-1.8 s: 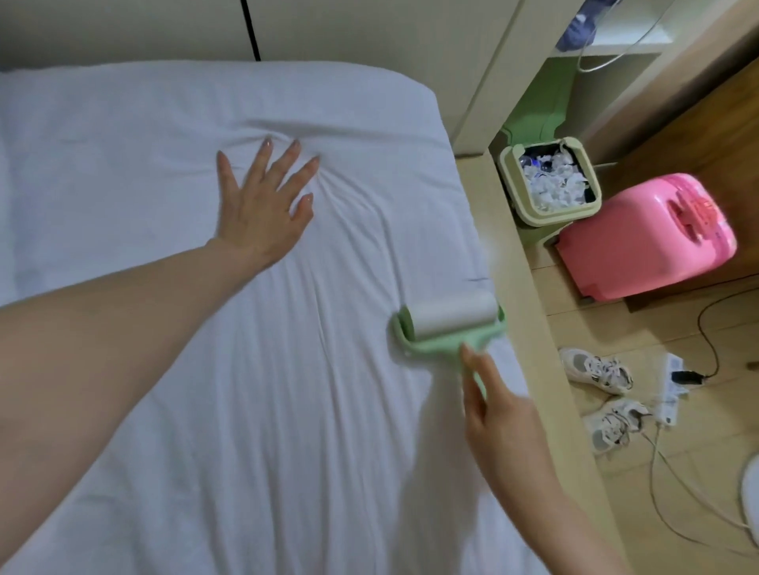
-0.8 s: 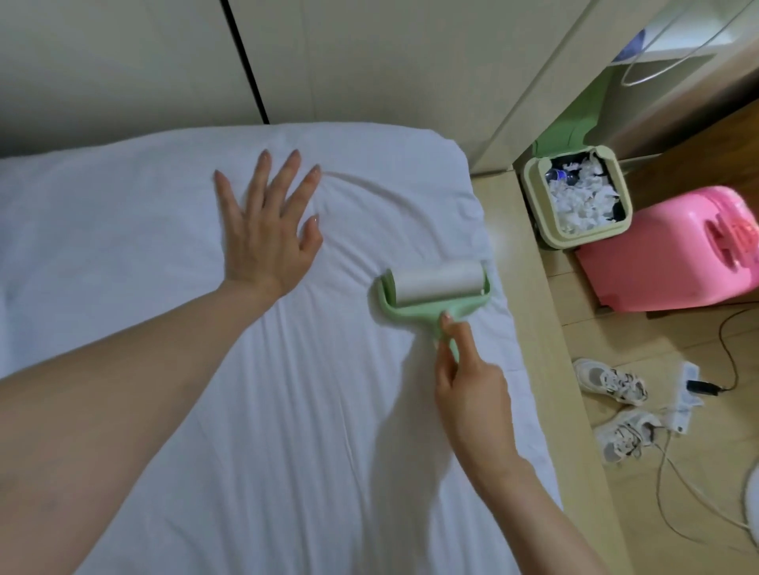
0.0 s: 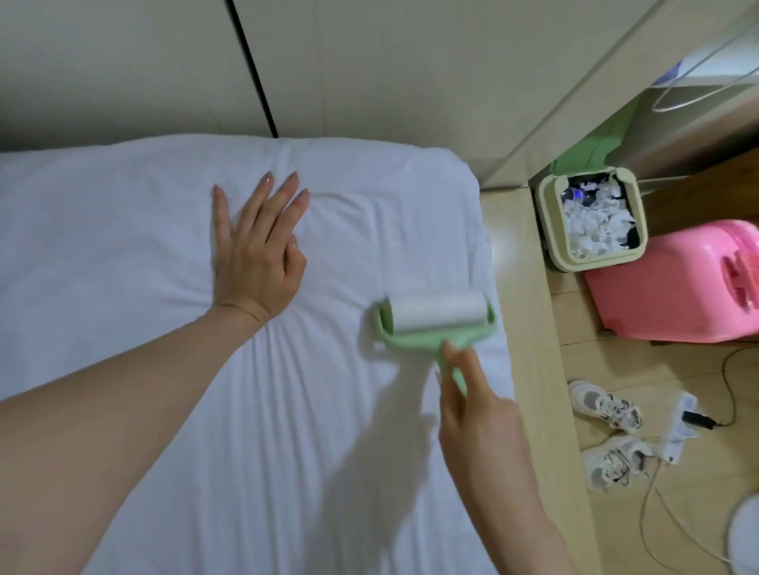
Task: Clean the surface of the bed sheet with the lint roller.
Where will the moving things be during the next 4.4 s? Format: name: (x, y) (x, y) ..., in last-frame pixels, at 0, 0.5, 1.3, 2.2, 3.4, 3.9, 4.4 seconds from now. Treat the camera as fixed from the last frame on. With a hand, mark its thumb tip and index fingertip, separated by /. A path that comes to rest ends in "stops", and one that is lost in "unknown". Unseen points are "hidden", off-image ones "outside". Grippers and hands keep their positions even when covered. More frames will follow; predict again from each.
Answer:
green lint roller: (436, 321) (412, 189) (426, 308) (386, 323) (313, 244) (292, 142) (328, 396)
left hand: (285, 235)/(299, 191) (286, 236)/(298, 194) (287, 237)/(295, 192) (286, 238)/(292, 193) (155, 217)/(158, 170) (177, 218)/(142, 168) (220, 395)/(162, 311)
right hand: (447, 374)/(441, 340) (427, 236)/(422, 212) (429, 369)/(425, 330) (390, 384)/(385, 356) (327, 296)/(326, 262) (309, 180)/(306, 158) (346, 442)/(342, 413)

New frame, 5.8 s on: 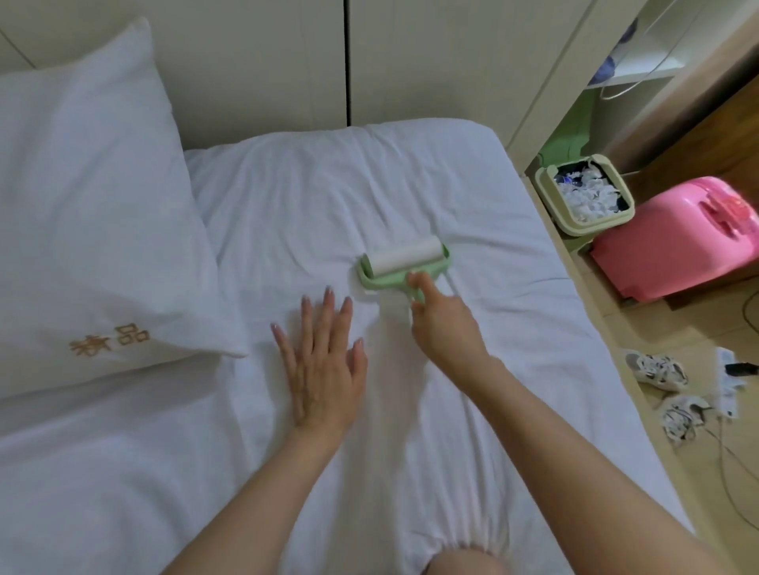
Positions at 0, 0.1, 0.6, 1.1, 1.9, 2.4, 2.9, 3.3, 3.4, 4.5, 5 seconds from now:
green lint roller: (404, 263) (397, 245) (466, 444) (436, 360) (421, 320) (469, 446) (476, 481) (445, 390) (429, 351) (452, 416) (485, 572)
left hand: (354, 343)/(340, 301) (343, 364)/(330, 326) (335, 369)/(326, 328) (329, 405)/(323, 360) (328, 399)/(324, 358) (328, 399)/(325, 357) (330, 400)/(326, 356) (330, 397)/(327, 354) (330, 398)/(327, 356) (302, 418)/(286, 381) (317, 507)/(256, 409)
right hand: (421, 304)/(414, 268) (412, 286)/(403, 252) (482, 494)/(467, 435) (453, 406)/(443, 359) (438, 361)/(430, 317) (486, 502)/(477, 445) (488, 550)/(476, 492) (462, 436)/(457, 388) (444, 393)/(439, 349) (470, 468)/(462, 417) outside

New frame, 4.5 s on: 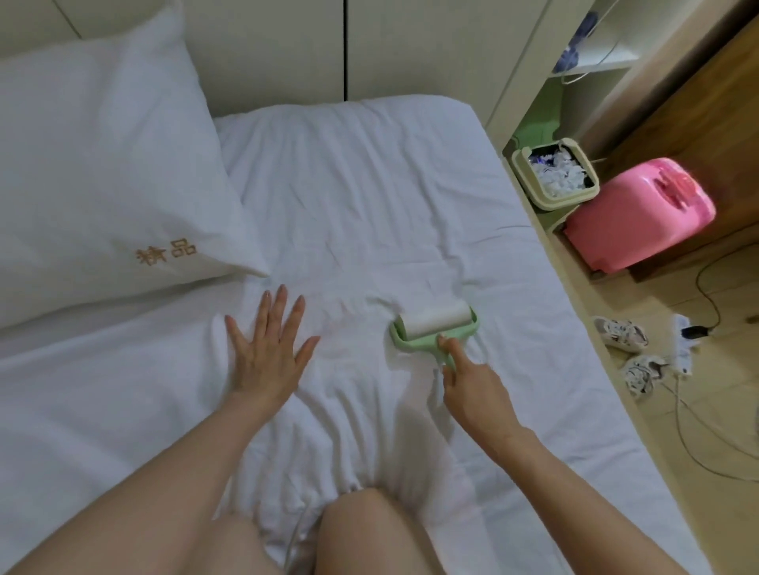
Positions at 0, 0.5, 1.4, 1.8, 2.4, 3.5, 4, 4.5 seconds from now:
green lint roller: (435, 326) (459, 418) (348, 308) (386, 404) (319, 278) (306, 264) (324, 309) (292, 234)
left hand: (313, 333)/(297, 311) (328, 397)/(275, 326) (292, 435)/(249, 336) (292, 434)/(248, 334) (292, 430)/(251, 332) (289, 426)/(250, 329) (293, 430)/(251, 328) (272, 372)/(192, 308)
right hand: (449, 363)/(443, 327) (484, 477)/(481, 449) (373, 337)/(364, 318) (403, 446)/(400, 418) (339, 308)/(331, 294) (322, 297)/(317, 277) (341, 348)/(336, 323) (307, 269)/(304, 256)

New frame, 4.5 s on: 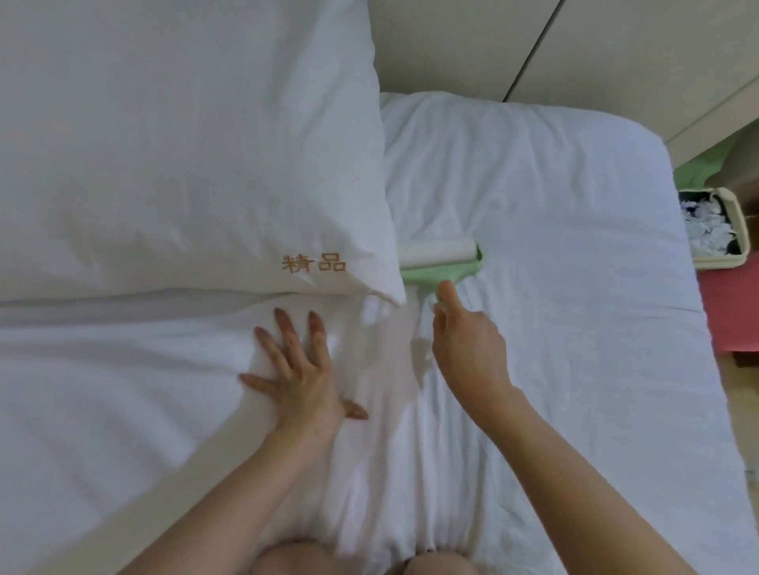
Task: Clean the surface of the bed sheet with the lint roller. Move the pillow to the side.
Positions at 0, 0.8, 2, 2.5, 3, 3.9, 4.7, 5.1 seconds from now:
green lint roller: (438, 260) (443, 271) (395, 103) (409, 152) (422, 241) (237, 376) (201, 384) (201, 384)
white embroidered pillow: (184, 142) (184, 142) (184, 142) (184, 142) (184, 142) (184, 142) (119, 159) (87, 128)
left hand: (374, 405)/(305, 311) (331, 222)/(270, 83) (297, 208)/(248, 91) (308, 210)/(261, 96) (326, 219)/(274, 98) (5, 174)/outside outside outside
right hand: (446, 307)/(442, 287) (452, 301)/(442, 277) (401, 121)/(394, 110) (403, 181)/(406, 171) (411, 281)/(415, 261) (242, 433)/(252, 415) (260, 168)/(345, 185) (165, 52)/(156, 123)

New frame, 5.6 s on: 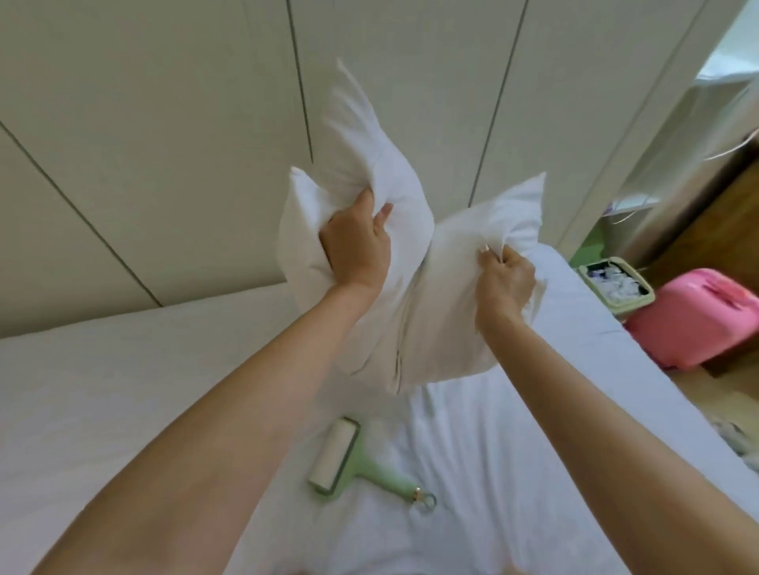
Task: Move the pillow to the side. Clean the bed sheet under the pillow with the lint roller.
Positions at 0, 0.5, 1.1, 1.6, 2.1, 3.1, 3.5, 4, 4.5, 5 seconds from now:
green lint roller: (344, 460) (344, 460) (344, 460) (347, 460) (429, 435) (420, 427) (438, 463) (382, 350) (437, 455) (446, 398)
white embroidered pillow: (413, 279) (587, 228) (572, 277) stops
left hand: (379, 199)/(370, 216) (590, 180)/(583, 149) (413, 369)/(402, 348) (331, 454)/(313, 439) (372, 460)/(366, 419) (356, 493)/(344, 408) (357, 490)/(345, 407) (355, 471)/(321, 400) (381, 384)/(380, 359) (373, 330)/(371, 315)
right hand: (488, 250)/(478, 263) (606, 246)/(620, 247) (469, 375)/(460, 362) (388, 496)/(378, 472) (449, 472)/(445, 447) (437, 450)/(429, 431) (459, 485)/(455, 471) (396, 366)/(391, 358) (458, 486)/(456, 468) (466, 451)/(454, 420)

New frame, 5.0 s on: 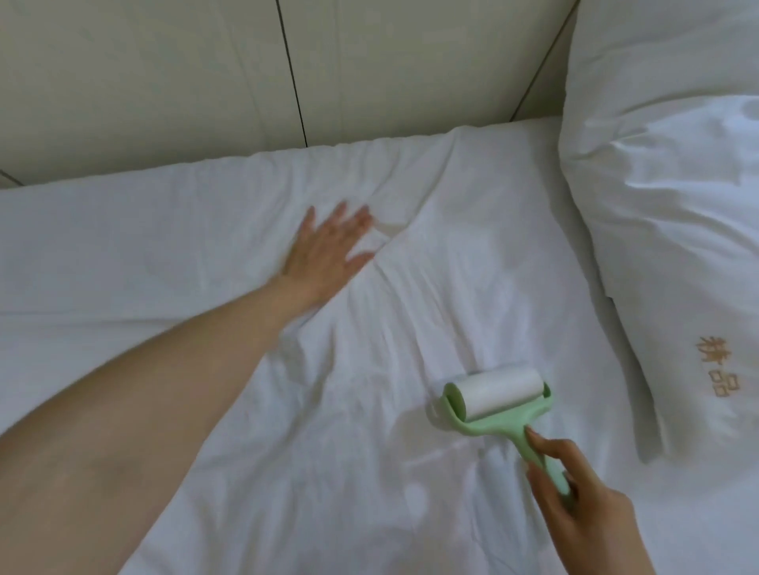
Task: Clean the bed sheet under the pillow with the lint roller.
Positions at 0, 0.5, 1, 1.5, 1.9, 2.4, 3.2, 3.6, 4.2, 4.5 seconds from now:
green lint roller: (500, 402) (416, 327) (419, 320) (388, 210) (396, 242) (430, 287) (377, 160) (439, 310) (531, 537) outside
left hand: (371, 252)/(369, 223) (317, 173)/(310, 169) (293, 140)/(287, 137) (298, 188)/(303, 155) (286, 187)/(290, 159) (334, 218)/(319, 175) (333, 268)/(321, 177) (308, 269)/(294, 220) (378, 513)/(316, 402) (366, 529)/(310, 409)
right hand: (521, 484)/(518, 452) (430, 408)/(435, 372) (436, 407)/(430, 367) (402, 251)/(402, 232) (414, 300)/(407, 273) (451, 326)/(444, 306) (395, 199)/(390, 181) (460, 362)/(451, 329) (551, 573)/(534, 523) outside

